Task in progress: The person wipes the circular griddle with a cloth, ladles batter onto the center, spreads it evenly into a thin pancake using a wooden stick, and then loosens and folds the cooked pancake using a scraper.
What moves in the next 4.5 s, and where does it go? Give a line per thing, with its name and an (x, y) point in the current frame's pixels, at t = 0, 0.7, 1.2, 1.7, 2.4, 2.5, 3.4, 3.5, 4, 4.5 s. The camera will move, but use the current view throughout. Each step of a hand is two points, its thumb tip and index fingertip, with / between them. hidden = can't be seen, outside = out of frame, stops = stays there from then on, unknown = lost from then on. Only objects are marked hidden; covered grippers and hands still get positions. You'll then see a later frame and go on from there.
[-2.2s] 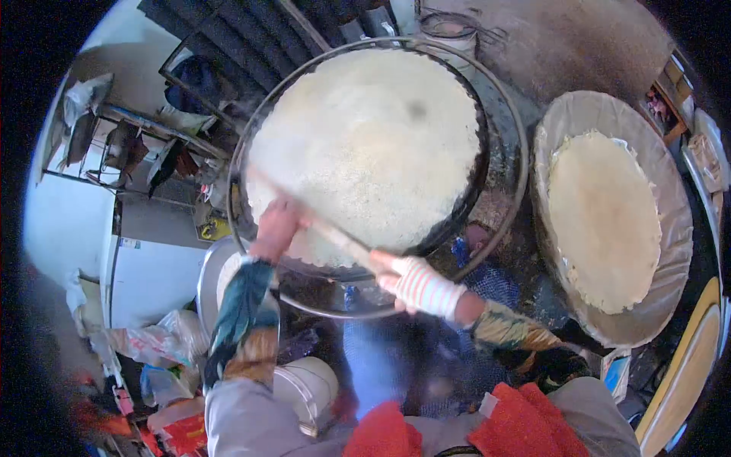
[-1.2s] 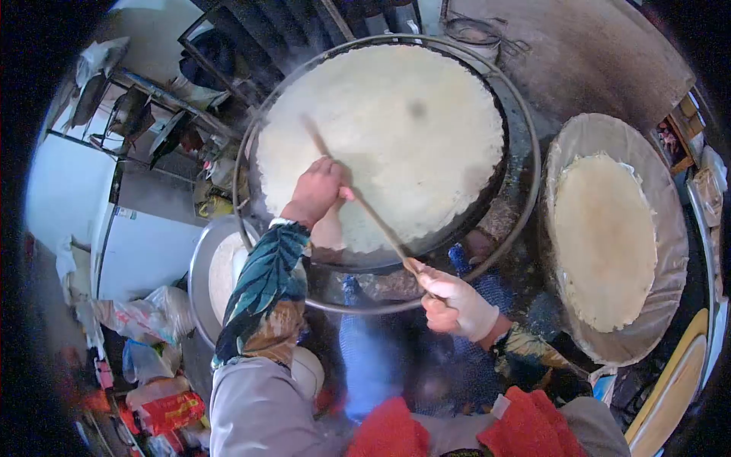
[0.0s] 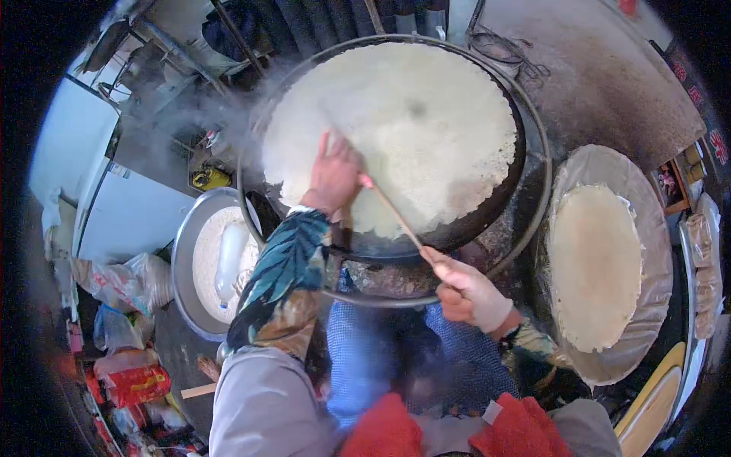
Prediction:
long flat wooden spreading stick: (380, 197) (461, 264) (342, 293) (378, 288) (527, 284) (517, 261) (445, 257) (533, 234) (495, 205) (383, 323)
left hand: (369, 177)/(354, 156) (466, 262)/(453, 213) (337, 285)/(305, 249) (359, 294)/(343, 289) (520, 287)/(526, 224) (507, 252)/(508, 204) (439, 271)/(424, 210) (527, 237)/(528, 175) (493, 204)/(468, 168) (379, 335)/(343, 302)
right hand: (443, 266)/(427, 250) (493, 372)/(485, 349) (417, 370)/(410, 340) (396, 335)/(390, 315) (519, 392)/(522, 367) (527, 366)/(519, 344) (482, 370)/(485, 339) (539, 343)/(540, 319) (558, 293)/(541, 277) (470, 388)/(464, 360)

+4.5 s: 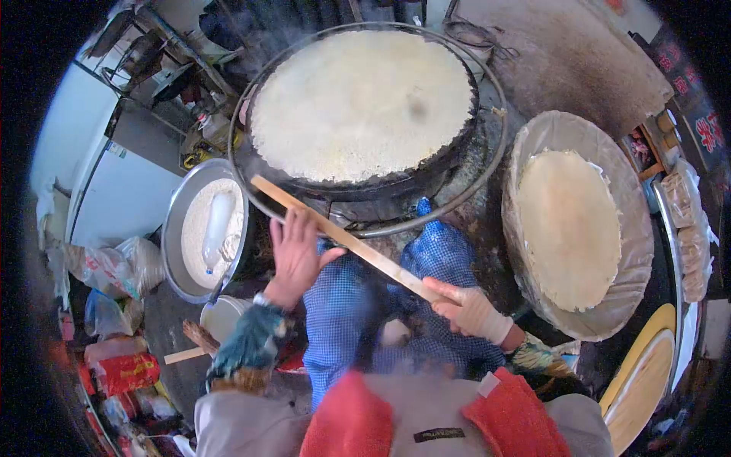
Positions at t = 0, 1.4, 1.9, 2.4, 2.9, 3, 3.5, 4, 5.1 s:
long flat wooden spreading stick: (348, 241) (328, 208) (425, 174) (306, 173) (431, 104) (365, 133) (248, 368) hidden (244, 383)
blue scraper: (562, 372) (562, 372) (562, 372) (562, 372) (562, 372) (562, 372) (562, 372) (562, 372) (455, 277)
left hand: (344, 253)/(313, 224) (372, 285)/(354, 253) (426, 173)/(418, 140) (300, 171)/(284, 147) (370, 317)/(368, 299) (374, 317)/(373, 300) (350, 328)/(350, 315) (367, 304)/(373, 295) (365, 291)/(368, 282)
right hand: (436, 309)/(429, 283) (406, 286)/(401, 260) (466, 252)/(457, 239) (349, 215)/(348, 197) (461, 159)/(462, 144) (399, 190)/(400, 172) (265, 415)/(240, 379) (552, 354)/(570, 353) (441, 284)/(437, 272)

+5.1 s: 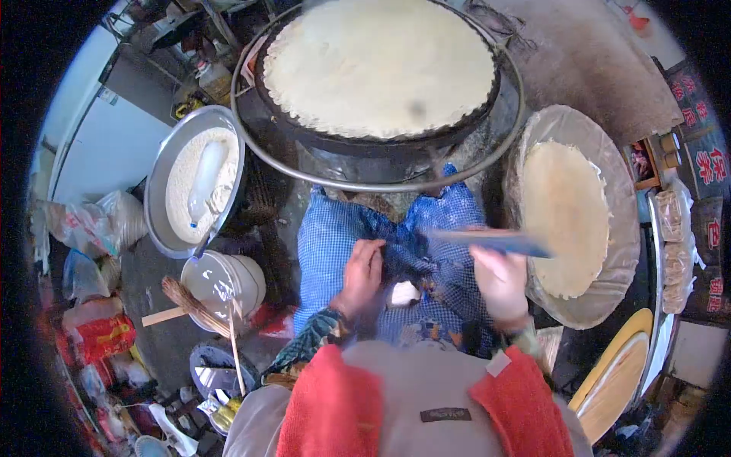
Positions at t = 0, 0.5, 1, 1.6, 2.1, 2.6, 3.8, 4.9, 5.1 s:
blue scraper: (491, 242) (396, 148) (395, 138) (386, 134) (384, 138) (376, 128) (316, 99) (325, 90) (322, 84)
large thin pale pancake: (377, 66) (377, 66) (377, 66) (377, 60) (379, 63) (381, 56) (379, 52) (389, 52) (393, 49)
left hand: (378, 252)/(382, 243) (224, 184)/(223, 161) (248, 151)/(246, 152) (354, 234)/(334, 209) (348, 227)/(332, 209) (352, 226)/(336, 208) (209, 120)/(212, 98) (418, 250)/(419, 226) (359, 236)/(341, 213)
right hand: (477, 248)/(475, 235) (410, 147)/(406, 136) (412, 133)/(413, 131) (405, 128)/(402, 126) (405, 130)/(403, 128) (395, 121)/(392, 118) (338, 101)/(334, 95) (342, 93)/(340, 83) (340, 87)/(338, 77)

